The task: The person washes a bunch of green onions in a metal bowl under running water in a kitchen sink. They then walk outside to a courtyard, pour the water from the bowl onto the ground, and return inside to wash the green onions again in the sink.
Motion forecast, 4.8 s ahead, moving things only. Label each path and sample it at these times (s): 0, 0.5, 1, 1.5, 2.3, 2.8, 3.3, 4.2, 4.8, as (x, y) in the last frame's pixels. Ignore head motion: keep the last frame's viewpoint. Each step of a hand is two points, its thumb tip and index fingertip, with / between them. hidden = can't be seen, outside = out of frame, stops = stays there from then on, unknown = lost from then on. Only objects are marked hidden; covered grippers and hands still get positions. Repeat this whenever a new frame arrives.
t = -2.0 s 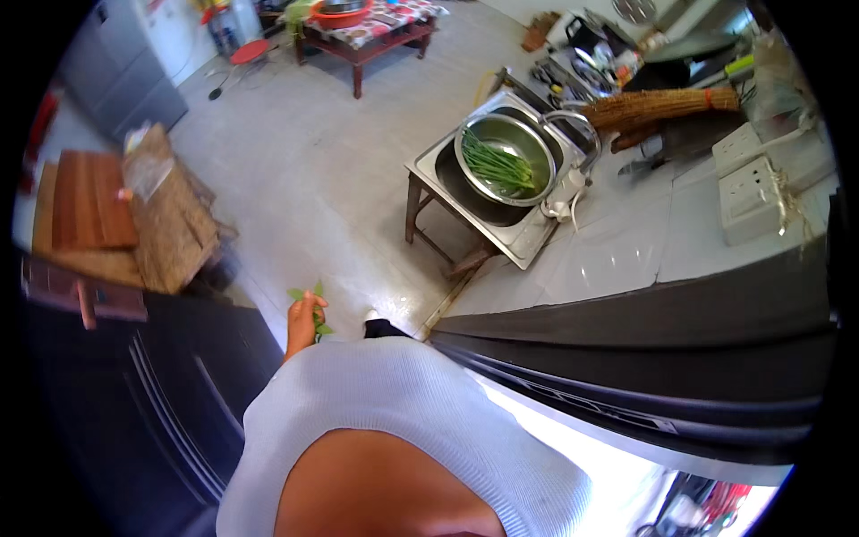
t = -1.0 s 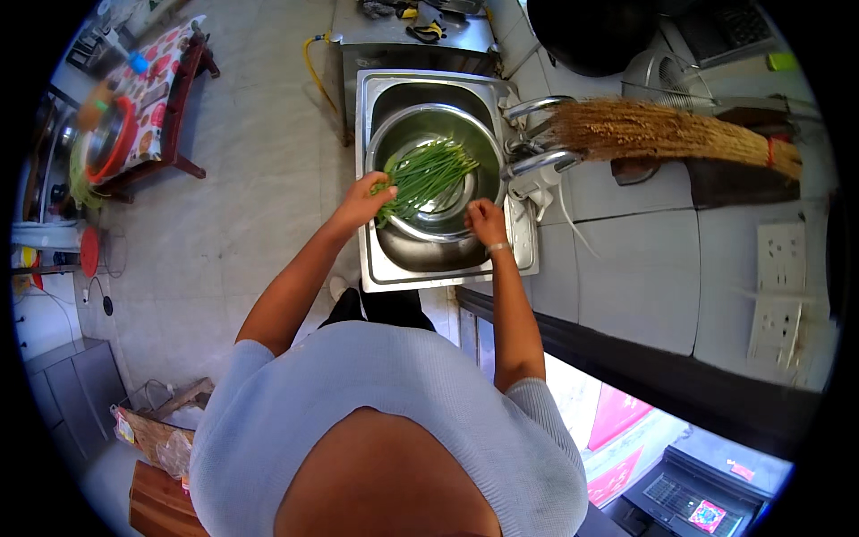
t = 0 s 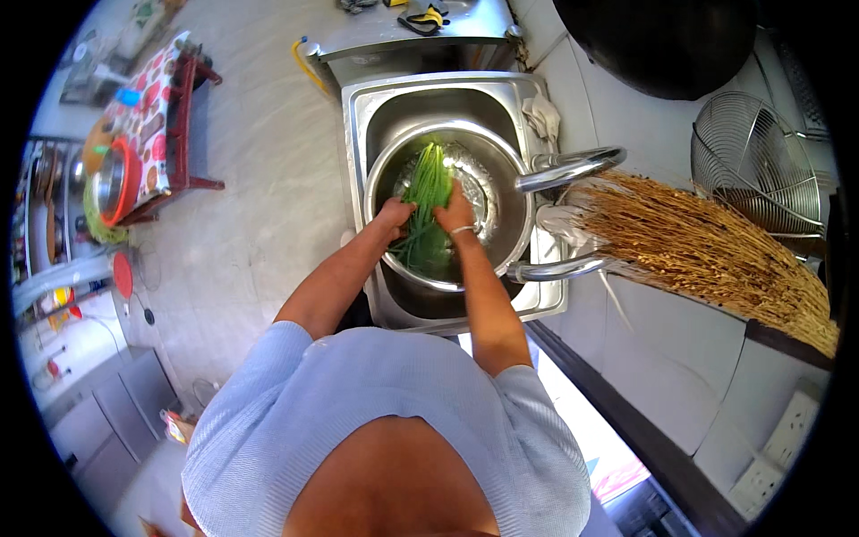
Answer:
bunch of green onions: (427, 201) (459, 198) (472, 216) (445, 198) (449, 205) (439, 202) (454, 199) (431, 190) (452, 116)
left hand: (417, 200)/(416, 198) (423, 177)/(422, 196) (423, 182)/(421, 193) (419, 178)/(417, 183) (428, 188)/(417, 183) (449, 186)/(444, 181) (426, 190)/(424, 165) (451, 192)/(455, 185) (473, 124)/(478, 111)
right hand: (437, 203)/(463, 179) (441, 229)/(442, 214) (413, 220)/(419, 200) (433, 210)/(448, 198) (475, 213)/(497, 209) (469, 216)/(494, 216) (456, 214)/(483, 205) (434, 224)/(448, 215) (441, 269)/(438, 276)

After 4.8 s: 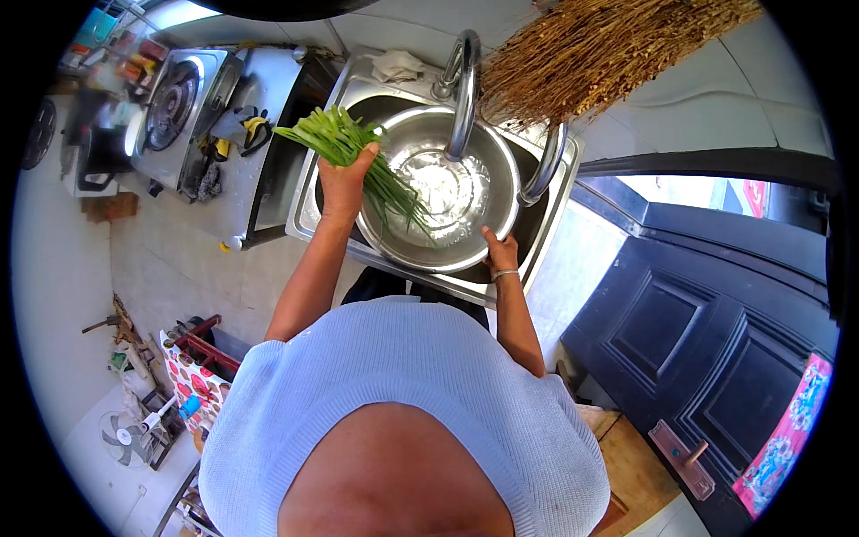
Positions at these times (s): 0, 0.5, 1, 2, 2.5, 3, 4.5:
stainless steel bowl: (436, 189) (435, 187) (435, 187) (438, 211) (533, 265) (661, 266) (688, 57)
bunch of green onions: (357, 161) (350, 169) (358, 172) (304, 276) (513, 370) (726, 279) (686, 51)
sprig of green leaves: hidden hidden hidden (287, 230) (526, 322) (731, 280) (669, 37)
left hand: (374, 146)/(363, 134) (368, 158)/(355, 137) (374, 165)/(364, 133) (255, 249)/(243, 236) (506, 347)/(484, 317) (736, 275)/(734, 266) (668, 35)/(666, 40)
right hand: (484, 228)/(489, 232) (483, 226)/(491, 225) (485, 231)/(492, 235) (486, 272)/(483, 259) (560, 336)/(555, 321) (658, 324)/(658, 314) (705, 90)/(703, 89)

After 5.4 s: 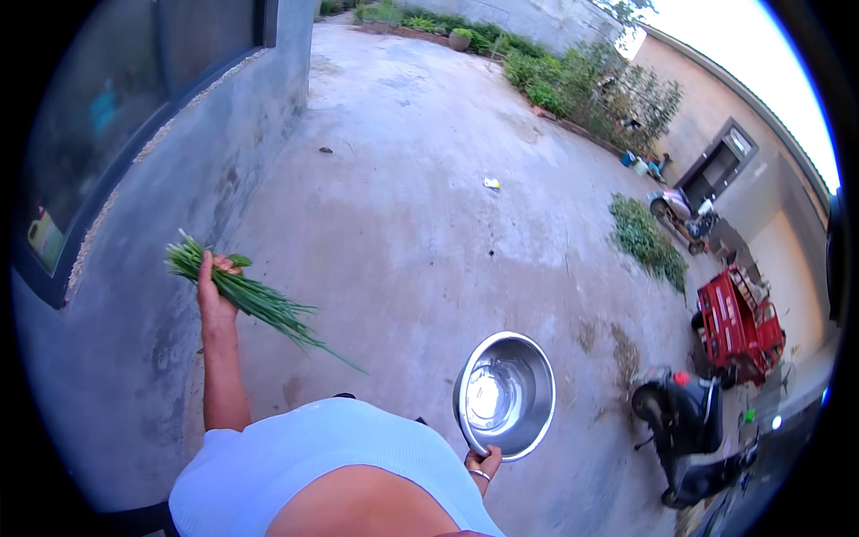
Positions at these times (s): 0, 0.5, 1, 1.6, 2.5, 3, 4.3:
stainless steel bowl: (505, 396) (523, 231) (482, 143) (469, 92) (454, 56) (451, 52) (444, 36)
bunch of green onions: (239, 290) (341, 148) (373, 85) (388, 52) (401, 31) (407, 26) (410, 18)
sprig of green leaves: (238, 260) (342, 135) (370, 78) (387, 48) (400, 29) (406, 24) (409, 17)
left hand: (207, 252)/(214, 262) (321, 127)/(326, 133) (360, 72)/(362, 76) (379, 44)/(381, 46) (395, 26)/(396, 28) (402, 21)/(403, 22) (406, 15)/(407, 15)
right hand: (489, 444)/(490, 441) (519, 260)/(518, 260) (485, 158)/(486, 160) (471, 100)/(472, 101) (455, 61)/(456, 62) (452, 55)/(452, 56) (445, 38)/(445, 39)

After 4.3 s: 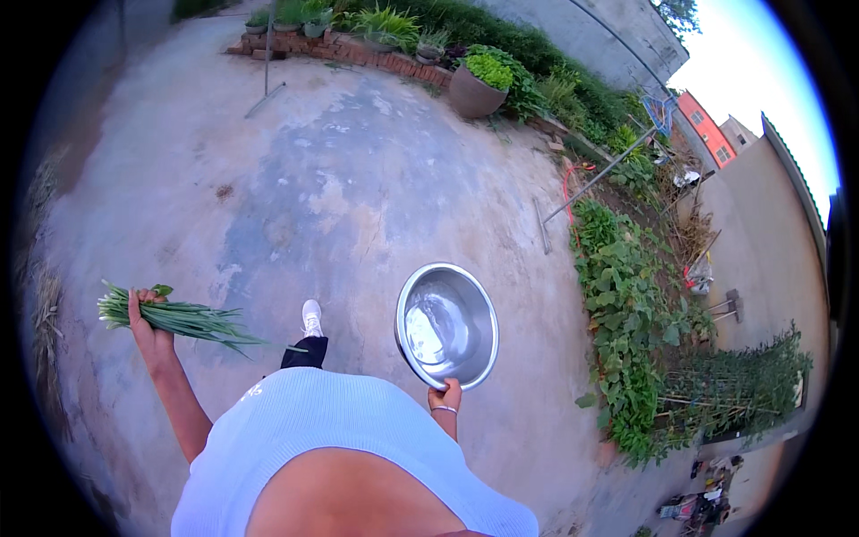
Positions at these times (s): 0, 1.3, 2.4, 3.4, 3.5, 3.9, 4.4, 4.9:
stainless steel bowl: (447, 326) (417, 80) (388, 44) (393, 44) (394, 43) (387, 38) (380, 23) (380, 6)
bunch of green onions: (168, 317) (330, 37) (330, 16) (327, 8) (328, 8) (330, 8) (332, 9) (338, 10)
sprig of green leaves: (161, 290) (329, 31) (327, 14) (323, 7) (324, 7) (327, 6) (327, 8) (334, 9)
left hand: (132, 289)/(139, 297) (323, 23)/(323, 26) (322, 9)/(323, 10) (319, 1)/(320, 2) (319, 1)/(321, 3) (322, 1)/(323, 2) (323, 2)/(325, 4) (329, 4)/(331, 5)
right hand: (445, 381)/(447, 376) (419, 88)/(420, 89) (397, 44)/(399, 46) (402, 41)/(406, 42) (402, 40)/(406, 41) (395, 37)/(397, 34) (389, 24)/(387, 20) (391, 6)/(389, 3)

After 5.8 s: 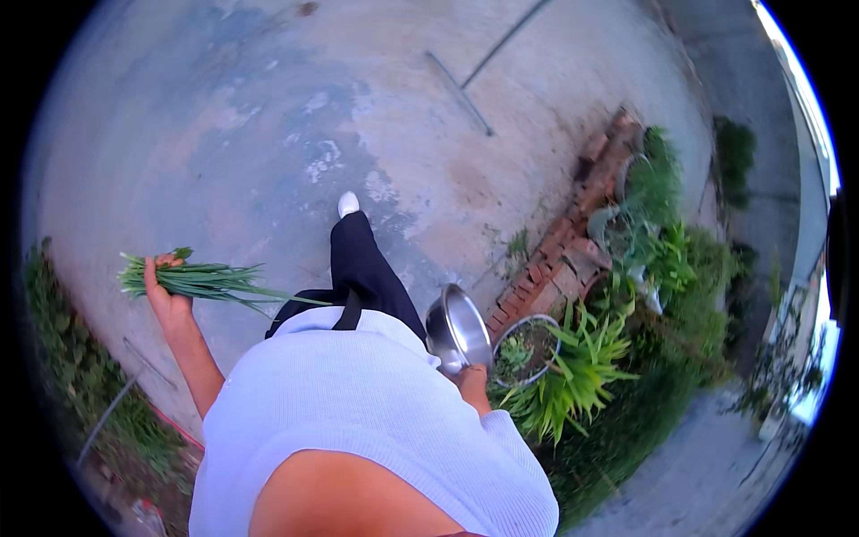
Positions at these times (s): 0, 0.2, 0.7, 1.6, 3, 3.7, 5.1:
stainless steel bowl: (458, 330) (446, 290) (483, 188) outside hidden hidden hidden
bunch of green onions: (192, 279) (236, 289) (246, 340) hidden hidden hidden hidden
sprig of green leaves: (181, 254) (224, 269) (223, 324) hidden hidden hidden hidden
left hand: (150, 257)/(156, 265) (197, 279)/(202, 283) (199, 345)/(207, 344) unknown
right hand: (479, 358)/(476, 359) (459, 321)/(461, 324) (508, 219)/(510, 220) (336, 13)/(337, 24) unknown

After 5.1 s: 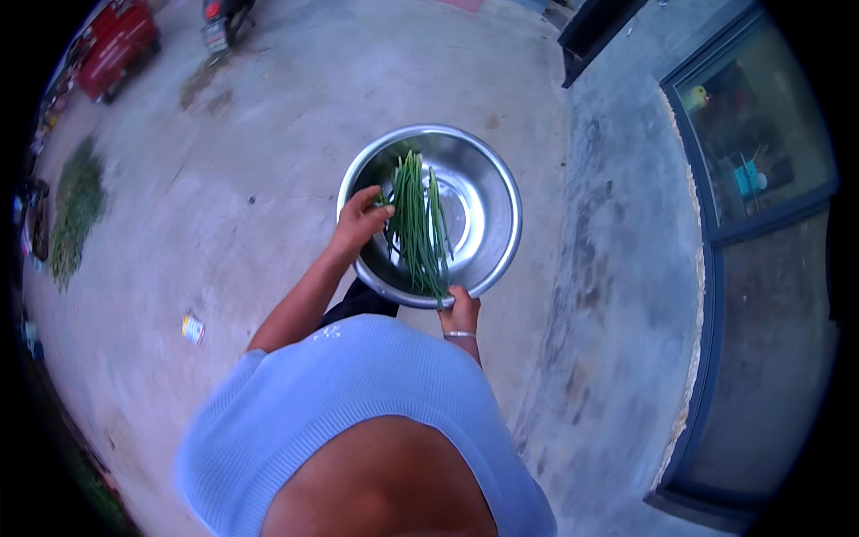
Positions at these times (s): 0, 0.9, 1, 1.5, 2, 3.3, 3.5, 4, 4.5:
stainless steel bowl: (429, 216) (521, 49) (521, 44) (552, 31) (557, 13) (713, 125) (687, 110) (672, 118) (672, 141)
bunch of green onions: (417, 223) (521, 47) (521, 44) (551, 33) (556, 14) (710, 120) (684, 106) (668, 116) (671, 139)
sprig of green leaves: hidden hidden hidden hidden hidden (710, 111) (686, 102) hidden hidden
left hand: (390, 208)/(377, 188) (514, 38)/(516, 38) (513, 34)/(513, 34) (547, 24)/(545, 13) (557, 1)/outside (699, 59)/(699, 59) (666, 54)/(667, 54) (654, 59)/(655, 59) (678, 90)/(678, 91)
right hand: (452, 286)/(453, 279) (538, 73)/(537, 75) (538, 67)/(536, 69) (564, 47)/(564, 49) (566, 26)/(566, 26) (704, 119)/(703, 120) (679, 104)/(678, 105) (657, 106)/(656, 107) (660, 127)/(659, 128)

